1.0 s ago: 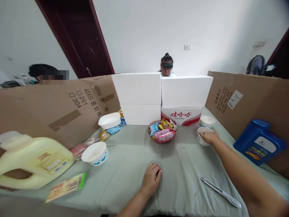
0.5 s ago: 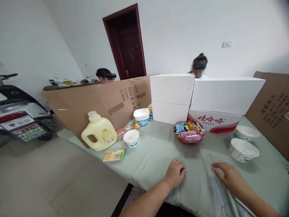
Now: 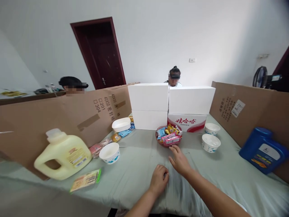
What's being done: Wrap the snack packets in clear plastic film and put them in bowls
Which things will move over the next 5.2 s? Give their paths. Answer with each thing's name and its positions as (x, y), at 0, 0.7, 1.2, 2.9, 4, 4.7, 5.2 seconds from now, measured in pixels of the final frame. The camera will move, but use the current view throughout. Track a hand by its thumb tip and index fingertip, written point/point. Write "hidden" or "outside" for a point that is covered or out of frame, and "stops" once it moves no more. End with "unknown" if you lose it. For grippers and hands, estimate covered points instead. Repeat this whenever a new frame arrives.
red basket of snack packets: (169, 136) (183, 149) (222, 152) (211, 126) stops
white square bowl: (121, 125) (121, 125) (121, 125) (121, 125) (126, 127) (166, 143) (166, 143)
blue snack packets: (125, 133) (125, 133) (125, 133) (125, 133) (125, 133) (125, 133) (134, 139)
yellow snack packets: (116, 137) (116, 137) (116, 137) (116, 137) (116, 137) (116, 137) (122, 141)
left hand: (167, 174)/(169, 176) (167, 174)/(168, 176) (168, 172)/(168, 177) (167, 176)/(168, 176) (134, 131)/(131, 130) (154, 138)/(152, 136) unknown
right hand: (172, 158)/(170, 149) (190, 164)/(190, 165) (223, 164)/(225, 166) (199, 141)/(201, 138) (162, 163)/(162, 156) (161, 163)/(160, 164) (161, 162)/(160, 163)

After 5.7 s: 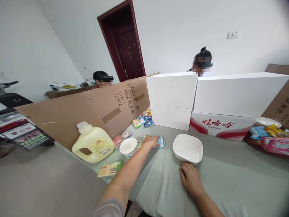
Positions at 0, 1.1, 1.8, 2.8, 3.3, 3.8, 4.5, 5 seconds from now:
blue snack packets: (160, 142) (201, 205) (198, 201) (198, 199) (198, 199) (204, 202) (193, 168) (190, 147)
clear plastic film: (160, 143) (202, 209) (196, 202) (203, 216) outside outside (189, 206) (189, 206)
yellow snack packets: (145, 140) (148, 150) stops
left hand: (159, 143)/(157, 138) outside/(202, 201) (183, 191)/(182, 193) (178, 213)/outside (181, 207)/(186, 200) (201, 210)/(205, 196) (191, 170)/(193, 162) (193, 151)/(192, 146)
right hand: (183, 170)/(180, 170) outside outside outside outside (207, 216)/(212, 189) (206, 216)/(213, 190) (206, 214)/(212, 189)

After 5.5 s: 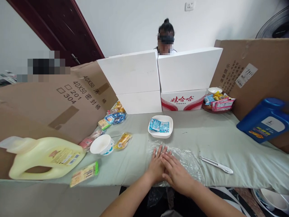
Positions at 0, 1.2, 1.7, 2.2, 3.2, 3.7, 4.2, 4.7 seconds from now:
clear plastic film: (175, 164) (169, 164) (165, 159) (165, 161) (166, 157) (166, 163) (165, 166) (165, 160)
left hand: (169, 166)/(171, 152) (150, 184)/(155, 186) (144, 156)/(145, 158) (162, 168)/(166, 165) (173, 176)/(176, 161) (157, 177)/(162, 165) (140, 172)/(145, 173) (145, 155)/(147, 153)
right hand: (166, 174)/(160, 158) (203, 187)/(192, 181) (188, 159)/(190, 150) (185, 158)/(185, 153) (168, 171)/(163, 163) (180, 174)/(176, 157) (188, 183)/(186, 184) (186, 156)/(185, 158)

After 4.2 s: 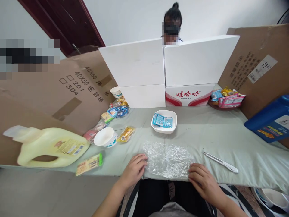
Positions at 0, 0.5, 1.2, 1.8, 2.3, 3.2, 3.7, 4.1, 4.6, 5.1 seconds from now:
clear plastic film: (168, 161) (168, 155) (166, 155) (176, 166) (173, 160) (172, 156) (176, 158) (171, 154) (174, 157) (172, 153)
left hand: (143, 166)/(148, 166) (148, 149)/(150, 147) (172, 166)/(171, 150) (169, 162)/(168, 152) (174, 175)/(180, 171) (168, 159)/(170, 153) (172, 161)/(175, 149) (164, 152)/(164, 145) (167, 159)/(172, 148) (171, 158)/(173, 158)
right hand: (191, 179)/(189, 179) (189, 152)/(189, 154) (175, 172)/(173, 154) (201, 185)/(193, 181) (177, 151)/(172, 151) (174, 161)/(174, 146) (180, 166)/(179, 157) (178, 179)/(174, 163) (179, 156)/(176, 156) (178, 148)/(177, 146)

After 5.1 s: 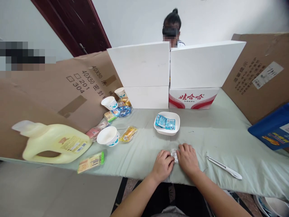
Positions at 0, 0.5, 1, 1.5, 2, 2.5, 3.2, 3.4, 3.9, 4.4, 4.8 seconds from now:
clear plastic film: (174, 156) (173, 157) (180, 153) (190, 147) hidden hidden hidden hidden hidden hidden hidden
round paper bowl with blue pattern: (108, 136) (108, 136) (109, 131) (176, 155) (178, 154) (221, 126) (224, 125) stops
yellow snack packets: (129, 134) (129, 134) (129, 134) (129, 134) (129, 134) (129, 134) (132, 132) (153, 143) (173, 158) (173, 157) (178, 153)
clear plastic film: (129, 136) (129, 136) (129, 136) (129, 136) (129, 136) (129, 136) (133, 134) (153, 148) (171, 159) (173, 158) (181, 162)
white and metal tongs: (224, 168) (224, 168) (224, 168) (224, 168) (224, 168) (224, 168) (224, 168) (214, 162) (203, 158) (216, 161) (228, 164)
left hand: (173, 161)/(175, 160) (162, 165)/(164, 164) (112, 143)/(114, 140) (167, 167)/(174, 166) (166, 174)/(170, 162) (169, 176)/(174, 170) (134, 137)/(131, 129) (150, 143)/(149, 141) (163, 148)/(164, 144) (163, 150)/(166, 150) (179, 168)/(184, 158)
right hand: (180, 151)/(180, 149) (170, 171)/(168, 153) (175, 162)/(171, 156) (196, 156)/(191, 152) (175, 162)/(175, 163) (211, 123)/(212, 122) (204, 157)/(204, 154) (210, 160)/(209, 155) (203, 158)/(198, 153) (191, 157)/(186, 153) (184, 174)/(182, 153)

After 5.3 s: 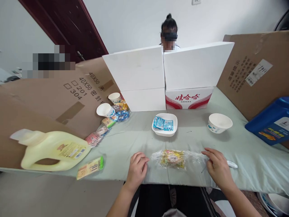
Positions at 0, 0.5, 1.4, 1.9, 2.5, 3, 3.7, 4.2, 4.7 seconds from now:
yellow snack packets: (173, 159) (173, 159) (172, 159) (170, 155) (165, 121) (172, 123) (167, 122) stops
clear plastic film: (178, 160) (174, 153) (175, 169) (172, 168) (166, 163) (166, 163) (169, 170) (168, 171) (168, 165)
left hand: (145, 162)/(150, 162) (161, 162)/(162, 149) (164, 167)/(170, 163) (165, 160)/(165, 154) (165, 121)/(165, 124) (173, 122)/(172, 122) (177, 150)/(179, 150) (166, 160)/(168, 152) (159, 156)/(155, 141)
right hand: (210, 159)/(202, 153) (186, 162)/(185, 151) (184, 157)/(180, 146) (176, 168)/(177, 154) (175, 169)/(175, 156) (175, 169)/(175, 156) (176, 168)/(175, 155) (174, 164)/(168, 160) (173, 163)/(178, 143)

